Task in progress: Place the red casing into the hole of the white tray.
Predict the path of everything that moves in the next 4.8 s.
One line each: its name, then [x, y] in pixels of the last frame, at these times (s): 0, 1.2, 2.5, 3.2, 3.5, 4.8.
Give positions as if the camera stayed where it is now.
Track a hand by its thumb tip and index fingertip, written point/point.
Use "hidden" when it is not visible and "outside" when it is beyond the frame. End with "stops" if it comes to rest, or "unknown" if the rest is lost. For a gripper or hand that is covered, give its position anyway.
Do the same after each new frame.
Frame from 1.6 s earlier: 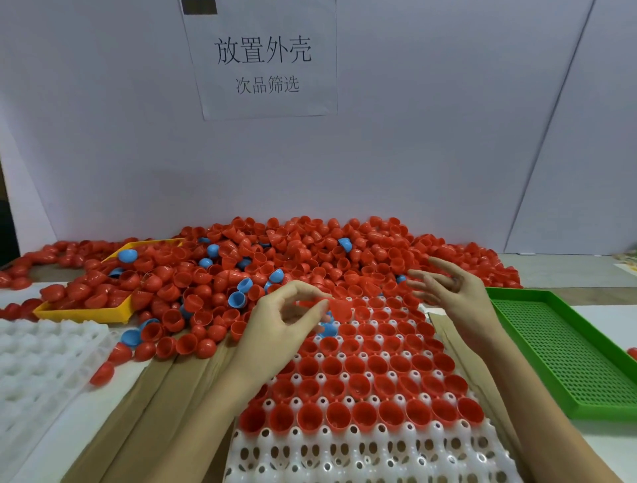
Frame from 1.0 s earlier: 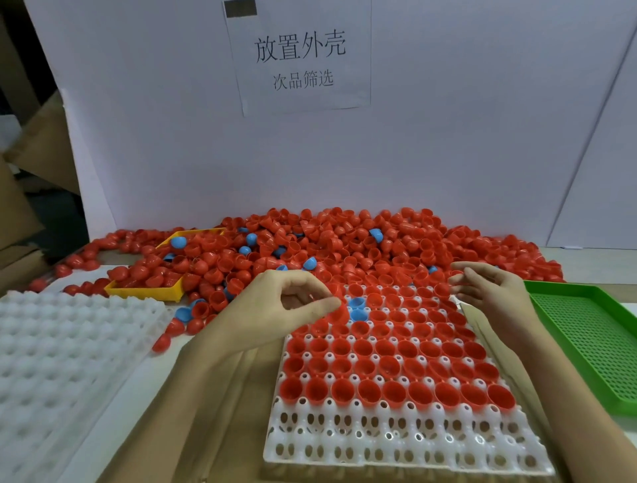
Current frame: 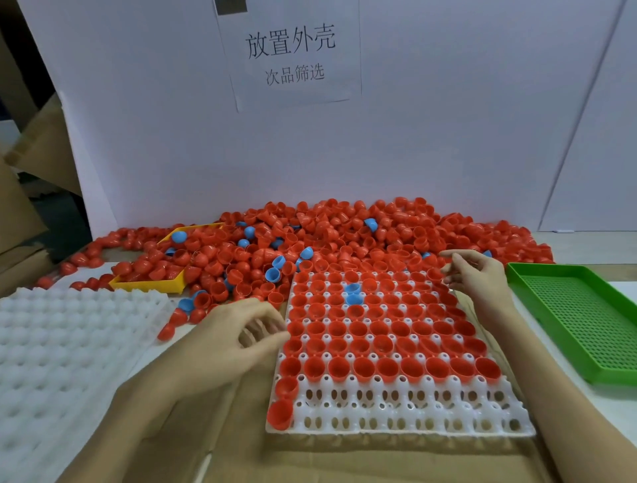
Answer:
red plastic casing: hidden hidden [346, 278] [341, 292] [337, 274] [336, 277]
left hand: [288, 333]/[289, 328] [277, 261]/[278, 273] [358, 287]/[352, 251] [343, 277]/[340, 276] [327, 265]/[336, 268] [339, 275]/[336, 257]
right hand: [458, 258]/[442, 256] [455, 248]/[445, 242] [360, 276]/[349, 266] [391, 231]/[389, 228] [402, 230]/[415, 202] [353, 271]/[349, 277]

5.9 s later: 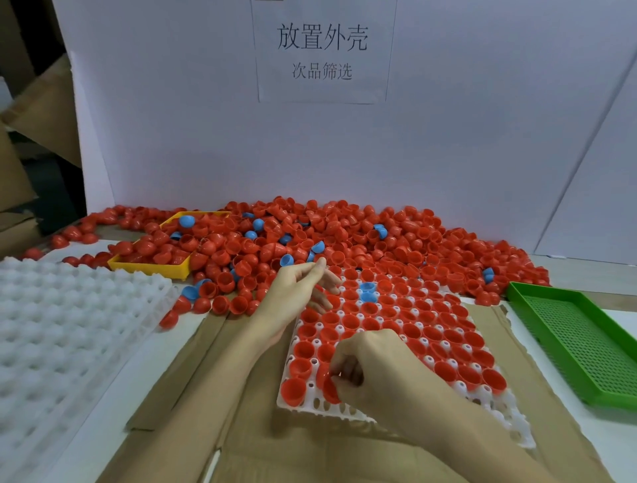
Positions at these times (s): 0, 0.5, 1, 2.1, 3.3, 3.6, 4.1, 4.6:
red plastic casing: hidden hidden hidden [383, 261] [364, 313] [354, 332] [342, 396] [345, 392]
left hand: [324, 257]/[340, 282] [322, 258]/[337, 282] [302, 254]/[316, 276] [350, 282]/[358, 264] [358, 302]/[348, 277] [309, 265]/[314, 263] [305, 256]/[315, 268] [300, 253]/[309, 266]
right hand: [340, 371]/[332, 376] [326, 379]/[332, 382] [416, 247]/[407, 233] [395, 261]/[387, 266] [376, 318]/[366, 293] [364, 329]/[353, 326] [342, 393]/[343, 387] [417, 254]/[418, 258]

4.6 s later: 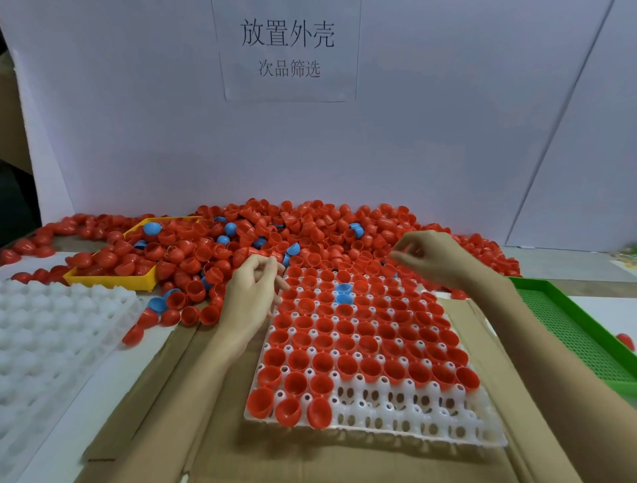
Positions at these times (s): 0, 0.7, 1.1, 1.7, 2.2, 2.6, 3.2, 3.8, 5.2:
red plastic casing: hidden [435, 262] [451, 266] [367, 280] [356, 294] [349, 292] [344, 318] [350, 322] [347, 402]
left hand: [271, 257]/[282, 270] [274, 259]/[285, 271] [278, 263]/[288, 275] [346, 293]/[350, 267] [345, 299]/[346, 293] [344, 299]/[340, 273] [364, 331]/[358, 281] [345, 301]/[356, 291] [312, 264]/[327, 287]
right hand: [391, 252]/[392, 256] [442, 257]/[431, 255] [452, 254]/[446, 250] [384, 274]/[371, 272] [395, 258]/[382, 254] [418, 258]/[412, 239] [351, 312]/[350, 311] [361, 323]/[352, 310] [359, 390]/[352, 374]

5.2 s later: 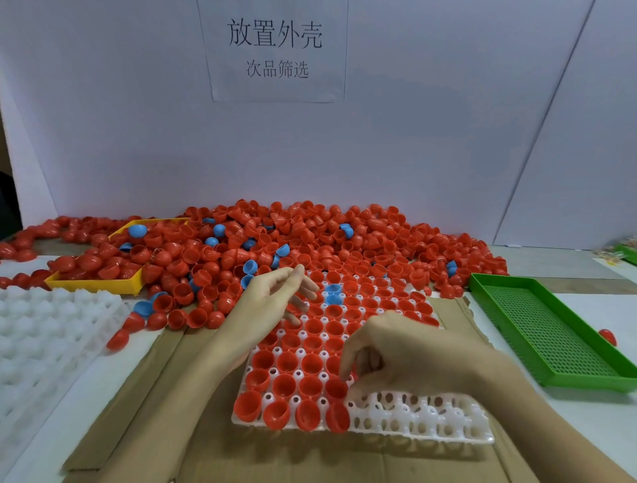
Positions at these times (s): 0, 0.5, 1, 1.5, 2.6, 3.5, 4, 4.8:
red plastic casing: hidden [415, 274] [413, 257] [342, 310] [346, 320] [329, 312] [349, 323] [364, 406]
left hand: [300, 264]/[316, 288] [297, 262]/[314, 288] [311, 282]/[319, 286] [348, 309]/[340, 280] [346, 306]/[342, 305] [327, 300]/[346, 293] [322, 275]/[335, 279] [297, 265]/[313, 286]
right hand: [348, 390]/[341, 375] [409, 283]/[405, 272] [421, 261]/[418, 245] [356, 318]/[344, 290] [361, 310]/[348, 300] [349, 312]/[334, 306] [356, 327]/[350, 320] [363, 367]/[365, 365]

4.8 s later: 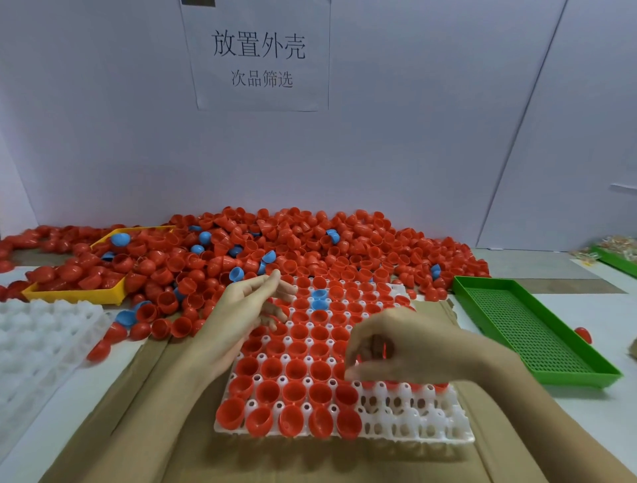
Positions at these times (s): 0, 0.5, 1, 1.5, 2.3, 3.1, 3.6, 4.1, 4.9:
red plastic casing: hidden hidden [371, 274] [371, 263] [331, 308] [314, 309] [340, 345] [341, 336] [373, 409]
left hand: [280, 271]/[297, 292] [272, 268]/[291, 288] [271, 266]/[291, 288] [294, 286]/[304, 293] [333, 321]/[332, 289] [310, 289]/[328, 290] [341, 337]/[345, 320] [337, 341]/[339, 323] [310, 289]/[320, 313]
right hand: [347, 370]/[349, 369] [378, 260]/[366, 261] [368, 279]/[366, 271] [376, 260]/[371, 260] [346, 308]/[338, 300] [334, 321]/[321, 312] [358, 356]/[345, 344] [353, 337]/[355, 329] [371, 413]/[365, 405]

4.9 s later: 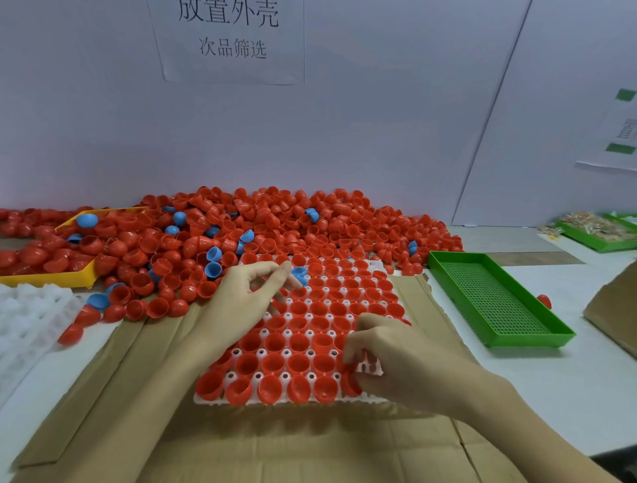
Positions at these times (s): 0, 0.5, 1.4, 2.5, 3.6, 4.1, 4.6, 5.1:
red plastic casing: hidden hidden [342, 235] [372, 335] [372, 374] stops
red plastic casing: hidden hidden hidden hidden hidden [389, 242] [354, 247] [311, 302]
left hand: [287, 264]/[297, 287] [272, 255]/[285, 279] [279, 269]/[286, 274] [286, 266]/[295, 268] [263, 250]/[278, 269] [264, 252]/[278, 271] [305, 280]/[307, 254] [313, 296]/[306, 266]
right hand: [347, 378]/[342, 372] [345, 268]/[349, 276] [352, 239]/[350, 228] [371, 335]/[369, 335] [396, 248]/[382, 232] [384, 245]/[382, 237] [370, 241]/[351, 233] [346, 243]/[336, 229]

